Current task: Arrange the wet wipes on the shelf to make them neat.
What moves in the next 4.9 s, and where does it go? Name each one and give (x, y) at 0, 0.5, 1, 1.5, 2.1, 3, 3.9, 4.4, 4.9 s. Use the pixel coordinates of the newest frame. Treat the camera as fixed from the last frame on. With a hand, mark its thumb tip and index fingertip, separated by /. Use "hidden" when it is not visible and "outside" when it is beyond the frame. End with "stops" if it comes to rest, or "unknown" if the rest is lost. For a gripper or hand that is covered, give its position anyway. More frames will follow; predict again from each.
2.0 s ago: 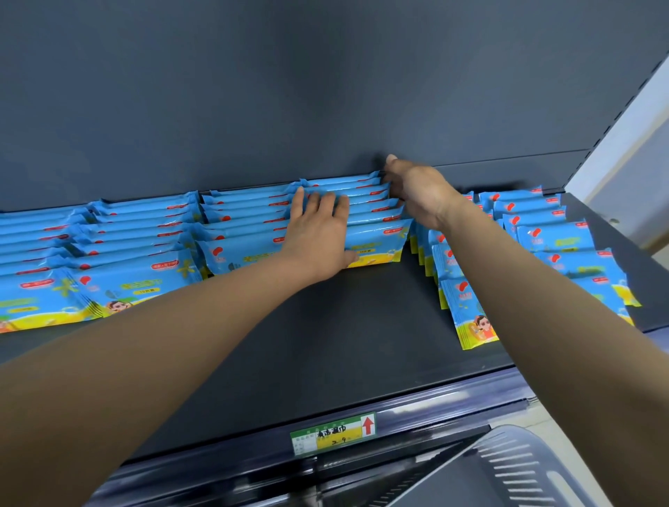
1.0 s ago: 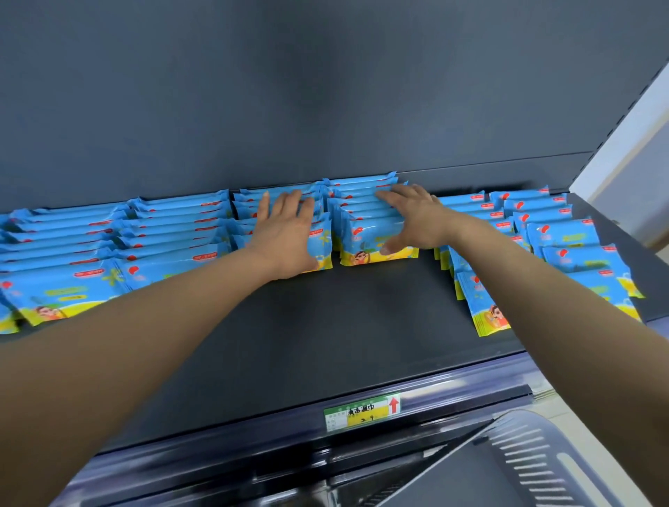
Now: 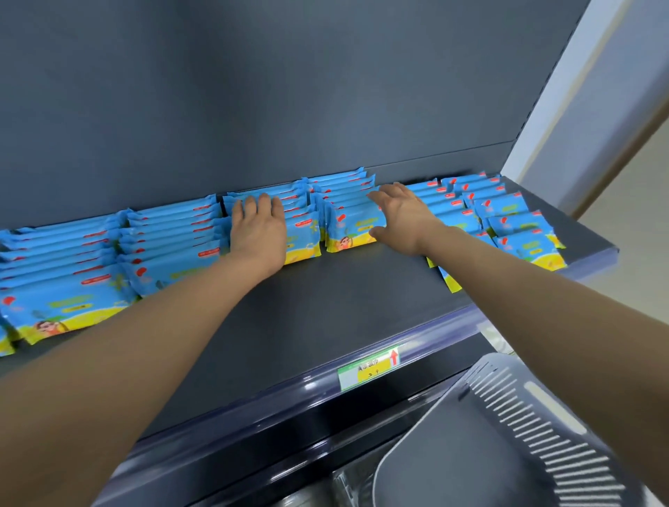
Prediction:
stack of blue wet wipe packs: (447, 222) (447, 222) (447, 222) (447, 222) (439, 228) (420, 201) (424, 195) stops
left hand: (271, 242)/(270, 195) (281, 250)/(266, 208) (278, 245)/(276, 197) (465, 251)/(438, 204) (464, 246)/(434, 194) (432, 210)/(419, 181) (432, 198)/(404, 162) (536, 232)/(509, 214) (526, 232)/(508, 212)
right hand: (371, 228)/(371, 188) (414, 226)/(404, 189) (387, 223)/(379, 190) (449, 201)/(439, 173) (411, 194)/(413, 193) (416, 160)/(410, 169) (451, 152)/(433, 146) (481, 181)/(474, 166) (481, 182)/(483, 186)

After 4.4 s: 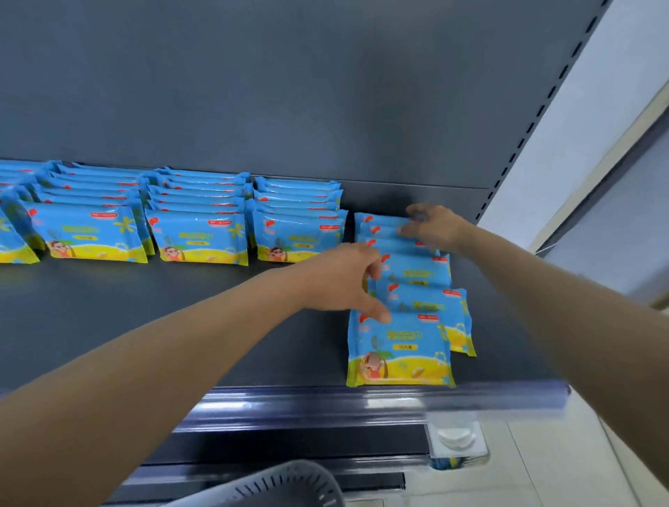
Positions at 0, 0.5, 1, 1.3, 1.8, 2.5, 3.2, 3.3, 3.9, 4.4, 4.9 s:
stack of blue wet wipe packs: (406, 298) (421, 289) (424, 273) (417, 254) (405, 231) (399, 225) stops
left hand: (394, 317)/(381, 279) (408, 313)/(403, 278) (413, 296)/(406, 256) (391, 268)/(391, 234) (385, 249)/(379, 209) (388, 251)/(377, 190) (393, 242)/(371, 187) (392, 241)/(372, 188) (395, 240)/(367, 188) (397, 238)/(374, 185) (379, 233)/(372, 182)
right hand: (398, 226)/(408, 206) (402, 229)/(410, 235) (398, 228)/(400, 232) (415, 209)/(407, 209) (420, 181)/(413, 198) (416, 188)/(410, 199) (414, 200)/(403, 206) (412, 206)/(401, 204) (426, 183)/(403, 199) (436, 189)/(414, 201) (416, 200)/(422, 188)

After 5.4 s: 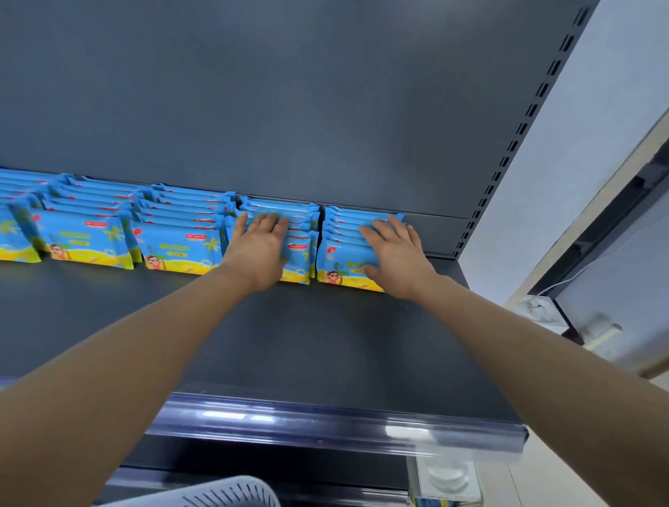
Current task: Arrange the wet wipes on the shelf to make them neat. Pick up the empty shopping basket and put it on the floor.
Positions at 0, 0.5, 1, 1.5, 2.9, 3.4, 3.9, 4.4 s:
left hand: (284, 252)/(283, 209) (279, 255)/(281, 216) (265, 253)/(293, 213) (270, 249)/(289, 215) (259, 250)/(280, 203) (266, 245)/(281, 200) (236, 288)/(242, 222) outside
right hand: (361, 263)/(362, 223) (355, 259)/(360, 222) (350, 262)/(355, 225) (350, 264)/(356, 229) (345, 266)/(347, 229) (342, 267)/(341, 224) (308, 307)/(305, 246) outside/(166, 479)

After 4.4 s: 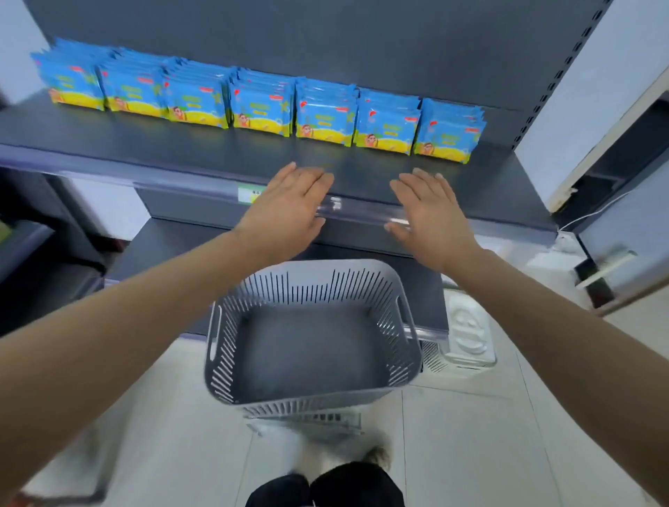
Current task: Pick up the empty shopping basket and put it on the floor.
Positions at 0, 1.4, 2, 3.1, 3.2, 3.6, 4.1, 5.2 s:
gray plastic shopping basket: (311, 338) (361, 330) outside hidden hidden hidden hidden outside
left hand: (316, 220)/(321, 177) (269, 290)/(272, 294) (533, 396)/(546, 418) unknown
right hand: (390, 225)/(396, 182) (475, 318)/(467, 330) outside unknown

